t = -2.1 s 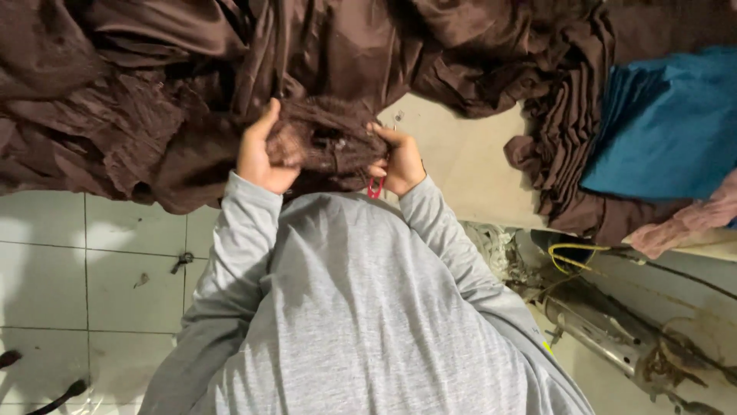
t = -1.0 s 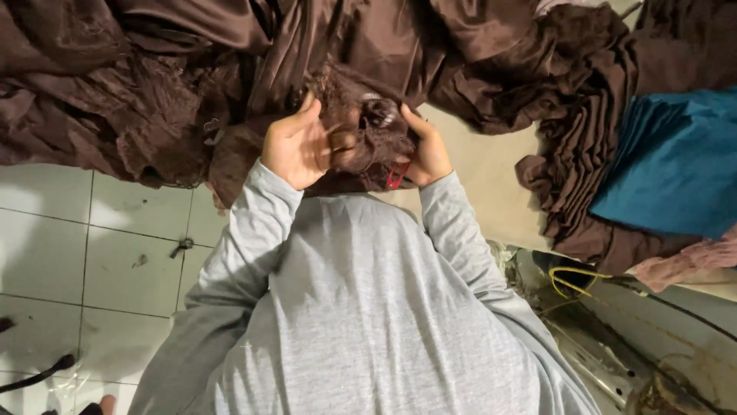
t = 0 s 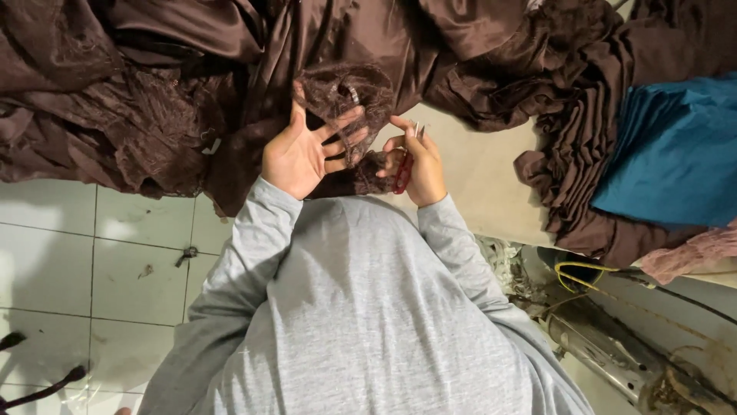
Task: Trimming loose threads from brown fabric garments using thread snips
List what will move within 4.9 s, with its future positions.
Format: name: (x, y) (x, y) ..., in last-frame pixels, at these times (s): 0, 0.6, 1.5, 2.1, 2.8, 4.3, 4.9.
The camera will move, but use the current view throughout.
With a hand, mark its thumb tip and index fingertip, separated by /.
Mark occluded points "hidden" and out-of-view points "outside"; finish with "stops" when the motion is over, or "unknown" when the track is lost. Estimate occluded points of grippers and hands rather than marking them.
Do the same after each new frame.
brown satin garment: (340, 86) (335, 87) (339, 77) (331, 84) (338, 94) (344, 102) (342, 103)
left hand: (301, 111)/(300, 80) (222, 150)/(212, 135) (346, 135)/(348, 132) (336, 133)/(338, 128) (394, 170)/(390, 159) (389, 170)/(395, 165) (390, 174)/(396, 167)
right hand: (409, 129)/(393, 120) (394, 164)/(417, 148) (383, 153)/(379, 149) (390, 140)/(376, 140) (409, 155)/(404, 153) (407, 170)/(398, 158) (404, 169)/(397, 162)

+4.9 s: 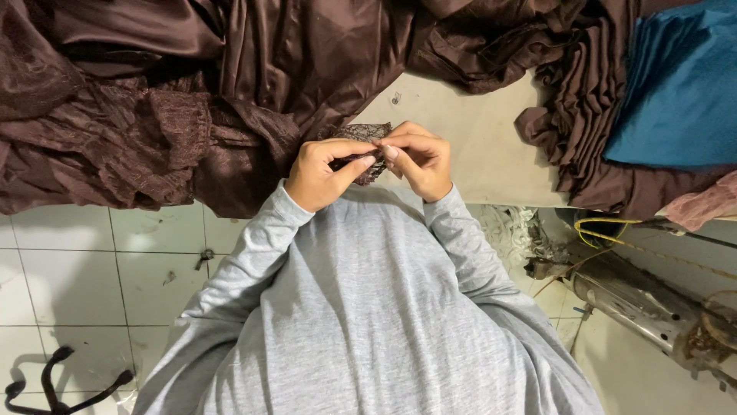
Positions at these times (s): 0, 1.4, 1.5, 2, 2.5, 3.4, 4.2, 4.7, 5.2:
red-handled thread snips: hidden (678, 26) (496, 106) (427, 134) (376, 155) (326, 182) hidden hidden hidden
brown satin garment: (309, 86) (373, 19) (365, 28) (320, 86) (303, 96) (236, 80) (306, 47) (315, 14) (272, 31)
left hand: (371, 157)/(377, 148) (340, 11)/(299, 11) (340, 68)/(300, 59) (315, 111)/(311, 102) (273, 111)/(263, 62) (202, 91)/(217, 67) (254, 75)/(232, 39) (242, 167)/(232, 164) (199, 29)/outside
right hand: (388, 148)/(380, 142) (645, 8)/outside (507, 61)/(519, 60) (349, 142)/(378, 89) (359, 113)/(350, 93) (321, 114)/(316, 99) (514, 147)/(546, 158) (340, 99)/(350, 88) (374, 165)/(387, 165)

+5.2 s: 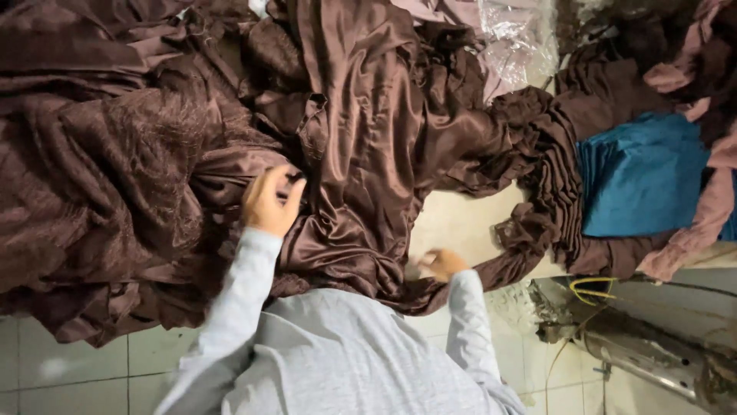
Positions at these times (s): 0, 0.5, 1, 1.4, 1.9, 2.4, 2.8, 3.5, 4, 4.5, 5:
red-handled thread snips: hidden (428, 179) (431, 269) (429, 267) (424, 264) (417, 259) (440, 251) (469, 266) (488, 276) (513, 290) (508, 281)
brown satin garment: (357, 179) (359, 173) (355, 223) (357, 222) (317, 237) (348, 237) (361, 258) (371, 263) (362, 241) (353, 234) (350, 237)
left hand: (306, 182)/(291, 168) (329, 131)/(320, 134) (284, 267)/(271, 250) (345, 190)/(337, 175) (222, 242)/(203, 233) (367, 244)/(366, 230) (309, 266)/(309, 258) (397, 236)/(398, 231) (250, 157)/(251, 153) (154, 173)/(163, 168) (155, 174)/(162, 175)
right hand: (416, 258)/(422, 256) (415, 170)/(424, 173) (430, 261)/(440, 251) (388, 190)/(423, 172) (426, 215)/(429, 218) (423, 226)/(420, 226) (466, 219)/(461, 217) (383, 250)/(398, 250) (504, 247)/(502, 255) (533, 260)/(535, 278) (525, 250)/(524, 273)

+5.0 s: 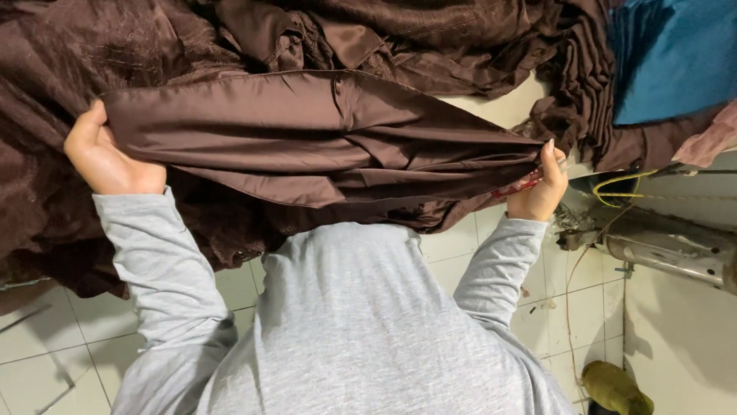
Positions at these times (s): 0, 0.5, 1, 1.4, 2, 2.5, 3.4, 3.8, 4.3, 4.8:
red-handled thread snips: (530, 180) (456, 162) (394, 147) (415, 105) (459, 47) outside hidden hidden hidden hidden
brown satin garment: (340, 144) (312, 140) (295, 145) (318, 150) (343, 138) (361, 127) (400, 102) (397, 118) (413, 122) (417, 134)
left hand: (104, 103)/(112, 104) (124, 115)/(118, 125) (169, 152)/(143, 145) (256, 173)/(210, 146) (266, 198)/(255, 204) (224, 157)/(222, 161) (328, 168)/(311, 155) (309, 154)/(305, 145) (333, 115)/(338, 110) (376, 127)/(377, 131)
right hand: (549, 142)/(548, 168) (483, 128)/(483, 118) (381, 144)/(376, 136) (397, 103)/(404, 91) (451, 32)/(453, 37) outside outside outside/(605, 9) (420, 116)/(421, 77) (438, 117)/(437, 96)

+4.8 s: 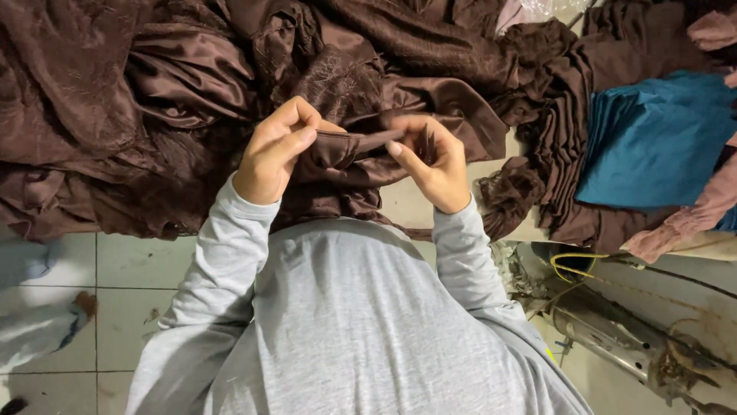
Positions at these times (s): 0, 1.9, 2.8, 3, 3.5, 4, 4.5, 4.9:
brown satin garment: (363, 150) (334, 140) (348, 162) (351, 165) (346, 164) (351, 166) stops
left hand: (314, 128)/(318, 133) (79, 166)/(74, 139) (221, 134)/(202, 115) (295, 134)/(281, 119) (320, 143)/(312, 140) (343, 151)/(340, 128) (344, 154)/(341, 130) (341, 156)/(341, 135)
right hand: (392, 141)/(395, 120) (705, 59)/(702, 63) (534, 132)/(530, 149) (496, 136)/(489, 152) (374, 160)/(381, 141) (357, 174)/(369, 154) (359, 167)/(367, 154) (363, 176)/(370, 156)

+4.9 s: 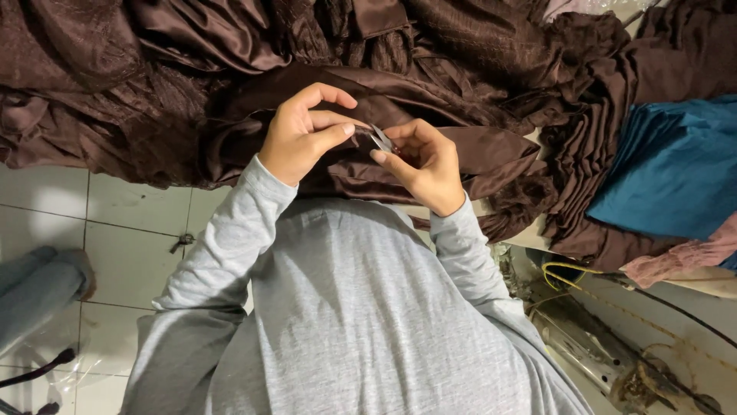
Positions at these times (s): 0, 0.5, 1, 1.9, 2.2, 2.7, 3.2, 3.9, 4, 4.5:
red-handled thread snips: (383, 141) (380, 143) (394, 136) hidden hidden (403, 124) (357, 188) (381, 169) (378, 133) (414, 121)
brown satin garment: (363, 144) (360, 147) (353, 143) (356, 122) (328, 136) (156, 67) outside outside stops
brown satin garment: (455, 40) (455, 40) (455, 40) (455, 40) (455, 40) (455, 40) (455, 40) (455, 40) (455, 40) (340, 16)
left hand: (354, 129)/(357, 104) (354, 132)/(356, 107) (355, 134)/(355, 107) (350, 166)/(333, 151) (314, 182)/(306, 145) (196, 104)/(186, 73) outside outside (285, 19)/outside (317, 146)/(323, 137)
right hand: (374, 154)/(386, 133) (373, 154)/(380, 139) (363, 156)/(378, 113) (365, 164)/(385, 131) (355, 192)/(347, 169) (410, 69)/(386, 78) (372, 159)/(355, 157) (371, 153)/(368, 156) (364, 119)/(361, 122) (405, 89)/(397, 105)

